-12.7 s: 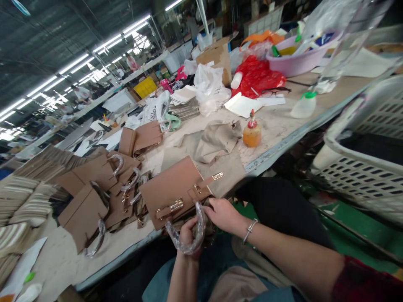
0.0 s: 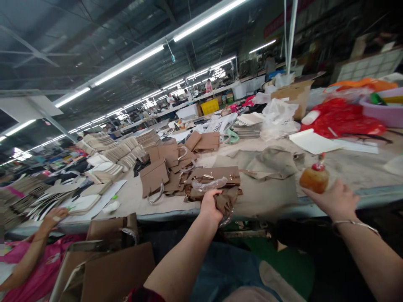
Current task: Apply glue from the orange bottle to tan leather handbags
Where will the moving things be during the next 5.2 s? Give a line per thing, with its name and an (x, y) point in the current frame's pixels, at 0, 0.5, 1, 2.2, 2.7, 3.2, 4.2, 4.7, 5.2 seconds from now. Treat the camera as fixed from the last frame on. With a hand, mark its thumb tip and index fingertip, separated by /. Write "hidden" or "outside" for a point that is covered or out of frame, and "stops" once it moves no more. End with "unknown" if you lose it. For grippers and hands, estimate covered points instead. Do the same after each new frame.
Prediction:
tan leather handbag with plastic-wrapped handles: (213, 185) (217, 186) (221, 182) (227, 176) (219, 181) (220, 180) (222, 180) stops
orange glue bottle: (314, 178) (314, 178) (314, 178) (314, 178) (314, 176) (284, 168) (272, 165) stops
right hand: (299, 186)/(322, 183) (235, 208)/(220, 189) (238, 179)/(229, 179) (336, 178)/(361, 167) (304, 183)/(317, 174) (290, 179)/(281, 167) (274, 168)/(263, 170) stops

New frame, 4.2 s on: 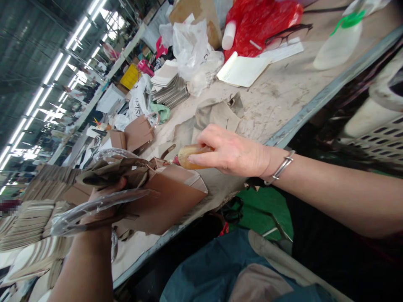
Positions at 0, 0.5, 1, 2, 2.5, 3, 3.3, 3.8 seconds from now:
orange glue bottle: (194, 157) (196, 158) (194, 157) (201, 160) (200, 157) (196, 156) (205, 159) (207, 161)
left hand: (131, 176)/(128, 168) (131, 177)/(128, 167) (132, 176)/(128, 164) (134, 176)/(130, 168) (135, 175)/(134, 167) stops
right hand: (202, 158)/(194, 163) (203, 157)/(195, 163) (201, 156)/(192, 161) (212, 159)/(200, 164) (214, 157)/(195, 160) (215, 157)/(189, 157) (221, 159)/(198, 161) (223, 159)/(200, 161)

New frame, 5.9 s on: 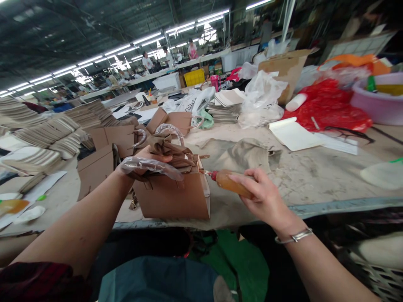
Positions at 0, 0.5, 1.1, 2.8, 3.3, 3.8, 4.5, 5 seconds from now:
orange glue bottle: (233, 183) (234, 190) (237, 184) (235, 190) (235, 193) (235, 196) (237, 194) (237, 191)
right hand: (249, 191)/(231, 177) (248, 196)/(229, 184) (250, 192)/(232, 178) (247, 197)/(229, 185) (246, 198)/(230, 189) (244, 200)/(229, 190) (247, 198)/(232, 188) (246, 198)/(231, 187)

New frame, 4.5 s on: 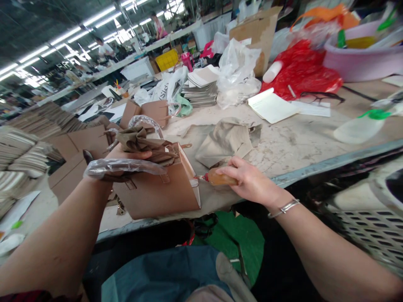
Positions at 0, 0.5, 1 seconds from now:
left hand: (155, 155)/(157, 143) (156, 155)/(157, 143) (152, 159)/(148, 149)

